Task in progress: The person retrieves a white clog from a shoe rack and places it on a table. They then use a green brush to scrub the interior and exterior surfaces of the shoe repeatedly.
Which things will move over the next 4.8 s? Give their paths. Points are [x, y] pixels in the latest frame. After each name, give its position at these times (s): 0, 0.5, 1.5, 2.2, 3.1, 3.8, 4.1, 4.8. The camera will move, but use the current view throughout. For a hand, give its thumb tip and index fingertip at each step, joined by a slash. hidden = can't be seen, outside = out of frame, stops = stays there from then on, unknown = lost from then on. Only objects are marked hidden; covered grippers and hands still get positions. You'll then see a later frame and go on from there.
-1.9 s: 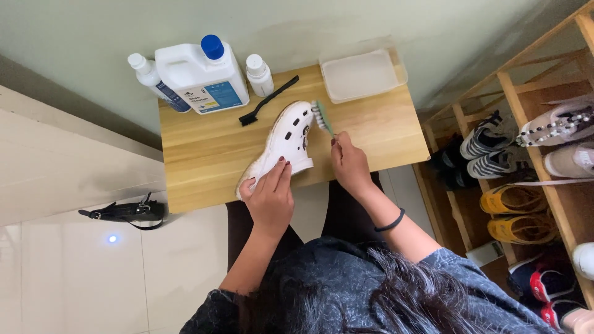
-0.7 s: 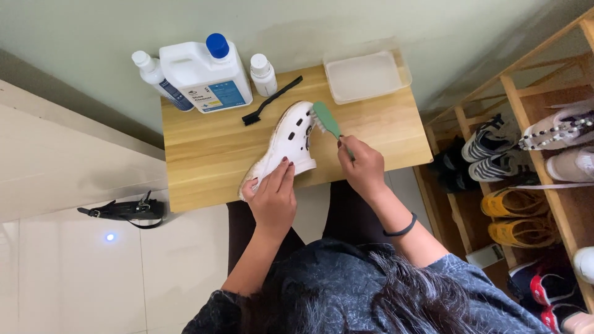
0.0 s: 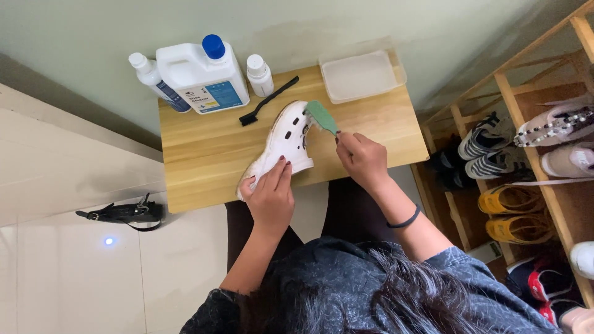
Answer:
green scrub brush: [327, 122] [327, 121] [318, 126] [305, 143] [316, 132] [316, 135] [318, 135] [317, 128]
right hand: [339, 142]/[343, 150] [341, 141]/[341, 144] [337, 149]/[343, 159] [334, 159]/[336, 170] [332, 157]/[337, 160] [330, 153]/[334, 154] [333, 153]/[336, 151] [337, 148]/[343, 156]

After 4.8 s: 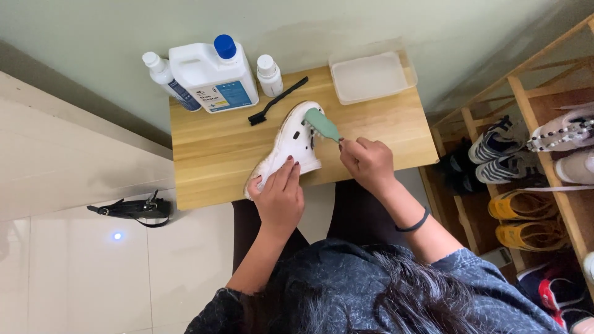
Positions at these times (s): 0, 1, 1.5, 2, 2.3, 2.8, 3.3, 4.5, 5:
green scrub brush: [326, 128] [336, 122] [339, 120] [342, 119] stops
right hand: [345, 149]/[351, 157] [351, 142]/[350, 141] [351, 140]/[350, 135] [352, 138]/[351, 136] [352, 137]/[351, 135] [355, 138]/[352, 135] [350, 137]/[349, 133] [352, 137]/[350, 134] [356, 137]/[355, 138]

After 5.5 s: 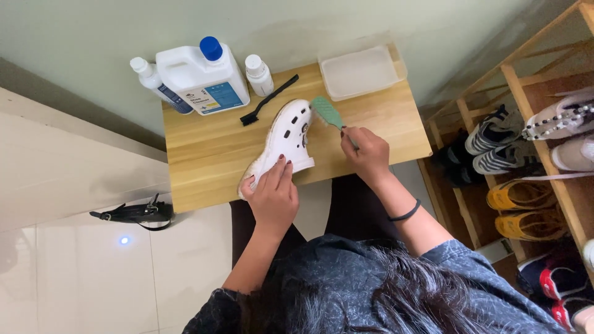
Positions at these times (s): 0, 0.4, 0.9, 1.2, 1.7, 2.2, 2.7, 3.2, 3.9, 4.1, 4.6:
green scrub brush: [331, 116] [316, 131] [320, 123] [318, 118] [303, 132] [320, 105] [327, 106] [319, 108] [319, 117] [314, 129] [304, 131]
left hand: [285, 176]/[291, 164] [284, 177]/[290, 164] [285, 177]/[290, 164] [284, 177]/[291, 164] [287, 178]/[291, 163] [288, 179]/[292, 165] [288, 179]/[291, 165] [287, 179]/[292, 164] [286, 178]/[291, 164] [287, 180]/[291, 164] [297, 195]/[297, 167]
right hand: [344, 134]/[344, 135] [337, 146]/[339, 148] [332, 145]/[333, 143] [332, 141]/[334, 140] [324, 144]/[327, 146] [344, 120]/[341, 117] [348, 119]/[343, 118] [345, 120]/[340, 117] [339, 133]/[334, 129] [333, 143]/[329, 140] [323, 149]/[325, 153]

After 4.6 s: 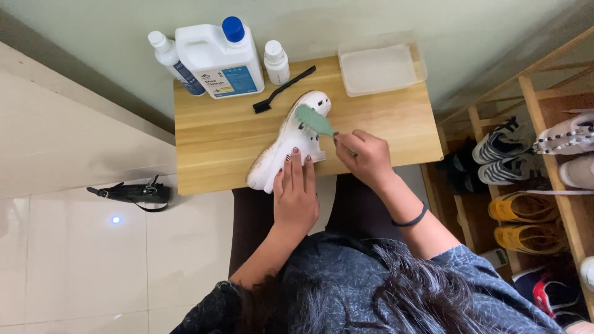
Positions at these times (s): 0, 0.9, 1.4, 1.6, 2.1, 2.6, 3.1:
green scrub brush: [319, 123] [320, 113] [313, 122] [317, 116] [324, 108] [327, 103] [295, 145]
left hand: [306, 187]/[309, 159] [310, 202]/[316, 167] [311, 199]/[311, 173] [310, 196]/[311, 176] stops
right hand: [336, 143]/[338, 147] [336, 140]/[341, 140] [333, 138]/[335, 136] [335, 132]/[337, 132] [340, 129]/[342, 126] [341, 123]/[343, 121] [322, 150]/[333, 160]

